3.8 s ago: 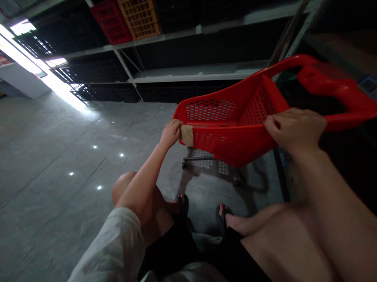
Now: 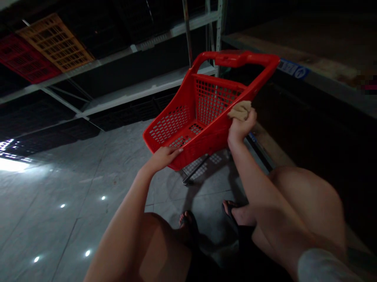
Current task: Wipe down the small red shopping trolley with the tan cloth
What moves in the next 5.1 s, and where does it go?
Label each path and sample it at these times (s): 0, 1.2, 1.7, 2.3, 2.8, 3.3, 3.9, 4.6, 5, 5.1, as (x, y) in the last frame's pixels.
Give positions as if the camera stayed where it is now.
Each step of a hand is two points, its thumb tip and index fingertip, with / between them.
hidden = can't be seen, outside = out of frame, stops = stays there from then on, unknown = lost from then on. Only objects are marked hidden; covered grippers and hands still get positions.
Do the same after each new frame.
small red shopping trolley: (201, 112) (198, 113) (197, 113) (195, 112) (195, 109) (193, 110) (190, 112) (188, 114) (181, 119) (179, 120)
tan cloth: hidden hidden (193, 170) (196, 157) (188, 145) (208, 155) (202, 163) (203, 155) (193, 176) (197, 174)
left hand: (183, 149)/(184, 154) (178, 152)/(175, 160) (185, 150)/(181, 158) (174, 161)/(175, 160) (179, 157)/(179, 158) (190, 154)/(192, 152) (189, 150)/(185, 149) (190, 154)/(187, 154) (194, 157)/(190, 157) (194, 157)/(194, 156)

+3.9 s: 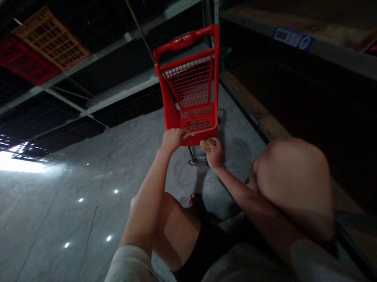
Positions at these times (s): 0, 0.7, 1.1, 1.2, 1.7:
small red shopping trolley: (191, 96) (189, 98) (183, 103) (181, 104) (174, 108)
tan cloth: (206, 146) (206, 137) (198, 159) (201, 157) (205, 145)
left hand: (193, 133)/(188, 134) (193, 137)/(190, 137) (197, 139)/(194, 140) (198, 139)/(197, 139) (200, 138)/(197, 140)
right hand: (209, 146)/(203, 142) (209, 139)/(206, 134) (202, 157)/(199, 157) (206, 156)/(202, 154) (194, 152)/(199, 148)

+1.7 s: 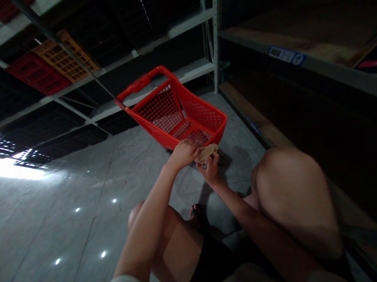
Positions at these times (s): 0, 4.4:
small red shopping trolley: (177, 118) (171, 131)
tan cloth: (207, 154) (222, 137)
left hand: (202, 147)/(200, 149) (189, 136)/(185, 138)
right hand: (197, 160)/(201, 157) (217, 137)/(223, 132)

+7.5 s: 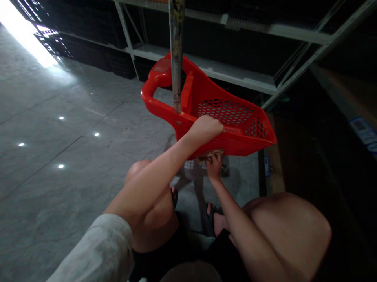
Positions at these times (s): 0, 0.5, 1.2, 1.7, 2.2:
small red shopping trolley: (206, 118) (208, 116) (220, 120) (220, 121) (225, 124)
tan cloth: (211, 155) (225, 148) (202, 112) (202, 125) outside
left hand: (220, 128)/(215, 131) (222, 128)/(218, 131) (175, 93)/(174, 89) (171, 106)/(178, 92) (183, 121)/(184, 93)
right hand: (209, 159)/(209, 156) (209, 151)/(213, 144) (187, 122)/(188, 109) (203, 121)/(199, 110) outside

